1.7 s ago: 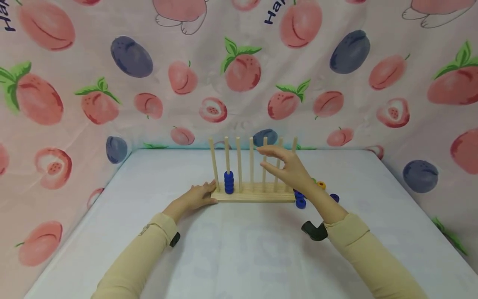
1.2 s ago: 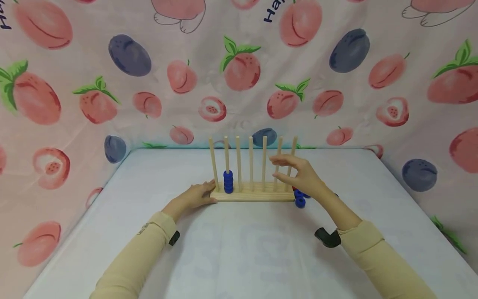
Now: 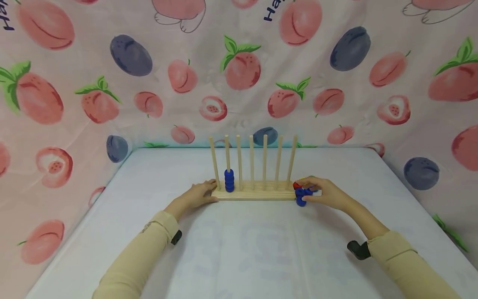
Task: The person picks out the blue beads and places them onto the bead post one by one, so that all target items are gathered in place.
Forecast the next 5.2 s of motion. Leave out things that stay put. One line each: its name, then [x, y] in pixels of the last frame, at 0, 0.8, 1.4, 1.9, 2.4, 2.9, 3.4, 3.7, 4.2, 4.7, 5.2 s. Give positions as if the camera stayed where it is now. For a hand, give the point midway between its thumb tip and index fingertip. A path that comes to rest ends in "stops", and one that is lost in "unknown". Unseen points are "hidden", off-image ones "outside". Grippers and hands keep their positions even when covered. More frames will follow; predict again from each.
blue bead: [301, 202] [301, 202] [301, 202] [300, 201] [301, 202] [299, 200] [292, 197] [283, 196] [269, 193] [256, 192] [245, 187]
right hand: [299, 191] [302, 198] [302, 202] [302, 202] [302, 203] [301, 201] [293, 199] [285, 196] [270, 194] [257, 193] [246, 187]

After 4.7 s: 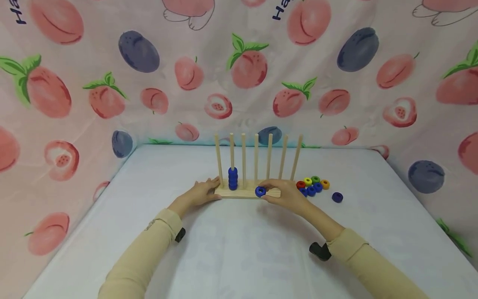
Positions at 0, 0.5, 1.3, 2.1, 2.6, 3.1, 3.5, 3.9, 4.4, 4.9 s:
blue bead: [261, 191] [250, 185] [241, 174] [238, 162] [237, 148] [235, 139] [233, 135] [231, 131] [232, 131] [232, 166]
right hand: [261, 192] [251, 186] [243, 173] [240, 162] [239, 148] [236, 139] [235, 135] [232, 131] stops

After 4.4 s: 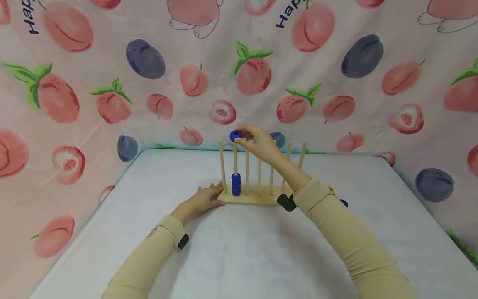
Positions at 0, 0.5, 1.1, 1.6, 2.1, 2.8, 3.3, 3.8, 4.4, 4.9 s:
blue bead: [235, 136] [236, 171] stops
right hand: [236, 136] [235, 137] [236, 134] [236, 134] [245, 143] [263, 157] [280, 165] [292, 174] [312, 181] [321, 183]

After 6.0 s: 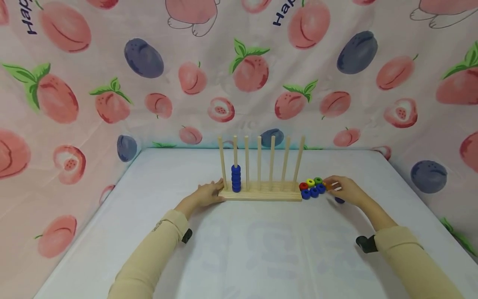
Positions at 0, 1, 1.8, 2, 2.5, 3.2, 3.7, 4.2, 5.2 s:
blue bead: [321, 189] [321, 187] [321, 187] [322, 187] [322, 188] [312, 189] [302, 189] [285, 189] [262, 181]
right hand: [326, 186] [321, 188] [321, 188] [322, 189] [322, 188] [312, 190] [302, 190] [284, 190] [261, 181]

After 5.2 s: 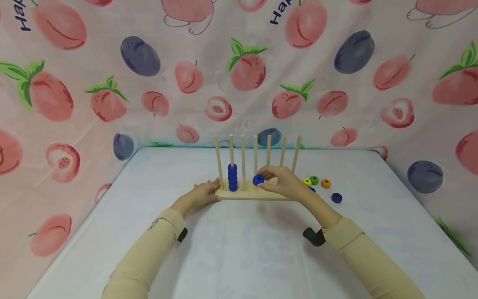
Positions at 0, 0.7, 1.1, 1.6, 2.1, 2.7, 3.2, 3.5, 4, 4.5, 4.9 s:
blue bead: [258, 180] [247, 160] [244, 153] [240, 142] [240, 134] [236, 132] [234, 130] [233, 131] [232, 135] [231, 162] [231, 162]
right hand: [258, 181] [248, 161] [245, 154] [241, 142] [240, 135] [237, 131] [234, 130] stops

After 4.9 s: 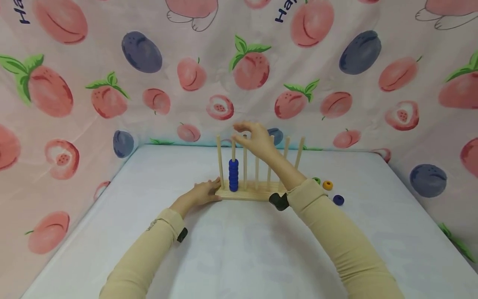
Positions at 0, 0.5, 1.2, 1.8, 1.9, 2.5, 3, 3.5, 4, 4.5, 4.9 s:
right hand: [234, 132] [239, 132] [256, 137] [259, 141] [260, 142] [270, 152] [286, 163] [299, 168] [305, 176] [310, 181] [313, 187]

